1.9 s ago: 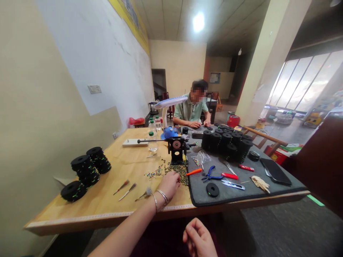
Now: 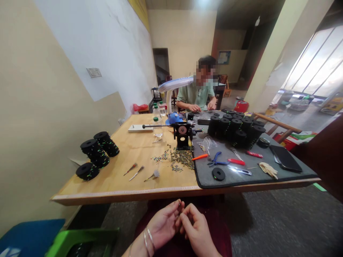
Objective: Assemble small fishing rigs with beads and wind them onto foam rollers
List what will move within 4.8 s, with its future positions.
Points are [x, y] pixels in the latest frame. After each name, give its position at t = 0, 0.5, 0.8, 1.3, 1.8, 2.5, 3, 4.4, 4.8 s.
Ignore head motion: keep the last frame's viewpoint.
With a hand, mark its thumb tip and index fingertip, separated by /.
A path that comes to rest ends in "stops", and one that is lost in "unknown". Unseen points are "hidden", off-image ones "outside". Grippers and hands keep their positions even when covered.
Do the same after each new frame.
white-stemmed bundle of small rig parts: [137, 173] [137, 173] [137, 173] [137, 173] [137, 173] [137, 173] [137, 173] [173, 226] [173, 226]
left hand: [180, 202]/[181, 202] [182, 205]/[184, 206] [182, 206]/[184, 207] [179, 199]/[177, 202] [168, 193]/[167, 193] [178, 205]/[178, 211] [157, 190]/[158, 193] [178, 216]/[173, 220] [178, 216]/[174, 221]
right hand: [180, 212]/[183, 222] [181, 208]/[183, 216] [181, 206]/[183, 213] [180, 214]/[180, 222] [191, 208]/[189, 214] [180, 212]/[177, 213] [175, 213]/[182, 218] [175, 210]/[178, 217] [174, 212]/[177, 219]

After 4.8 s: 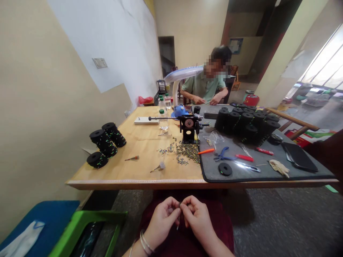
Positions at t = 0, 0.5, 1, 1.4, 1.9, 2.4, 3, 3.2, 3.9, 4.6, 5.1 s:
white-stemmed bundle of small rig parts: [178, 216] [180, 216] [181, 214] [181, 213] [180, 213] [181, 213] [178, 212] [177, 211] [174, 213] [176, 209] [180, 214]
left hand: [184, 207]/[179, 211] [185, 206]/[180, 210] [185, 205]/[179, 209] [184, 205]/[179, 207] [185, 205]/[180, 208] [185, 205]/[181, 206] [182, 202]/[179, 204] [180, 201]/[177, 204] [176, 202]/[175, 205] [177, 198]/[175, 201] [186, 205]/[182, 208]
right hand: [180, 203]/[182, 209] [181, 202]/[183, 209] [181, 203]/[184, 208] [183, 202]/[186, 207] [182, 200]/[184, 205] [183, 199]/[185, 208] [182, 201]/[183, 207] [180, 207]/[181, 210] [187, 202]/[186, 202] [188, 202]/[184, 201] [197, 193]/[182, 199]

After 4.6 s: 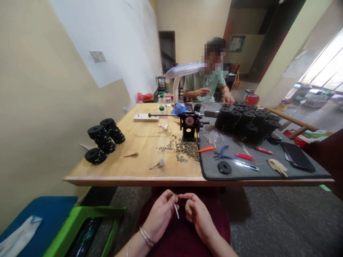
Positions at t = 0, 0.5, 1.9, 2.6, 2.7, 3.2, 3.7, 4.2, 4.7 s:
white-stemmed bundle of small rig parts: [176, 206] [179, 212] [176, 205] [177, 210] [177, 210] [179, 210] [178, 211] [180, 202] [181, 201]
left hand: [177, 196]/[175, 198] [185, 203]/[181, 206] [182, 194]/[178, 196] [185, 199]/[179, 203] [185, 200]/[179, 203] [187, 200]/[183, 201] [186, 198]/[182, 200] [183, 196]/[179, 199] [182, 197]/[178, 198]
right hand: [188, 200]/[183, 198] [197, 191]/[181, 197] [186, 201]/[190, 209] [186, 195]/[186, 201] [185, 196]/[185, 201] [185, 196]/[186, 203] [185, 197]/[186, 203] [186, 199]/[188, 208] [181, 202]/[185, 211]

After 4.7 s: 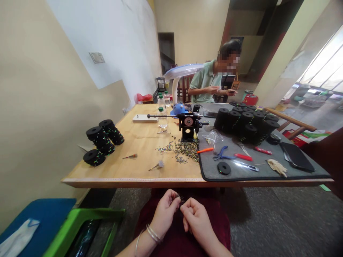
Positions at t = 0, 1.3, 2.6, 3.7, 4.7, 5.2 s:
left hand: [181, 198]/[178, 199] [181, 199]/[178, 201] [181, 201]/[179, 204] [188, 214]/[185, 204] [183, 198]/[183, 200] [184, 198]/[183, 200]
right hand: [180, 203]/[184, 213] [179, 205]/[184, 213] [182, 202]/[186, 210] [188, 196]/[190, 203] [185, 207]/[189, 211] [184, 209]/[187, 213]

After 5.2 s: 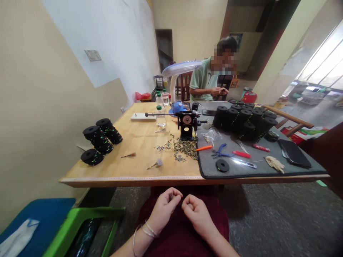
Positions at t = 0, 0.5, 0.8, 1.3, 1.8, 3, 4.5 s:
white-stemmed bundle of small rig parts: hidden hidden hidden hidden [179, 199] [181, 202] [180, 210]
left hand: [183, 195]/[182, 197] [177, 201]/[176, 199] [182, 196]/[181, 199] [181, 198]/[179, 204] [181, 197]/[178, 199] [185, 202]/[178, 205] [183, 197]/[179, 198]
right hand: [183, 206]/[186, 210] [188, 200]/[190, 205] [185, 200]/[188, 207] [177, 203]/[180, 208] [185, 195]/[188, 201] [182, 197]/[184, 203] [182, 200]/[186, 208]

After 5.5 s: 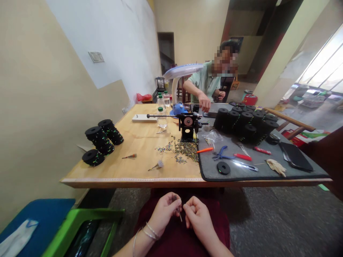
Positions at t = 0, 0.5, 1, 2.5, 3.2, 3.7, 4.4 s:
white-stemmed bundle of small rig parts: [180, 213] [180, 214] [180, 217] [165, 205] hidden hidden [148, 157]
left hand: [184, 199]/[180, 201] [186, 203]/[182, 205] [185, 204]/[182, 206] [173, 189]/[173, 190] [182, 197]/[179, 202] [167, 179]/[168, 175] [161, 168]/[163, 163]
right hand: [183, 202]/[187, 211] [183, 200]/[185, 205] [189, 196]/[190, 203] [188, 209]/[190, 211] [184, 203]/[186, 209] [182, 203]/[187, 209] [191, 195]/[189, 201]

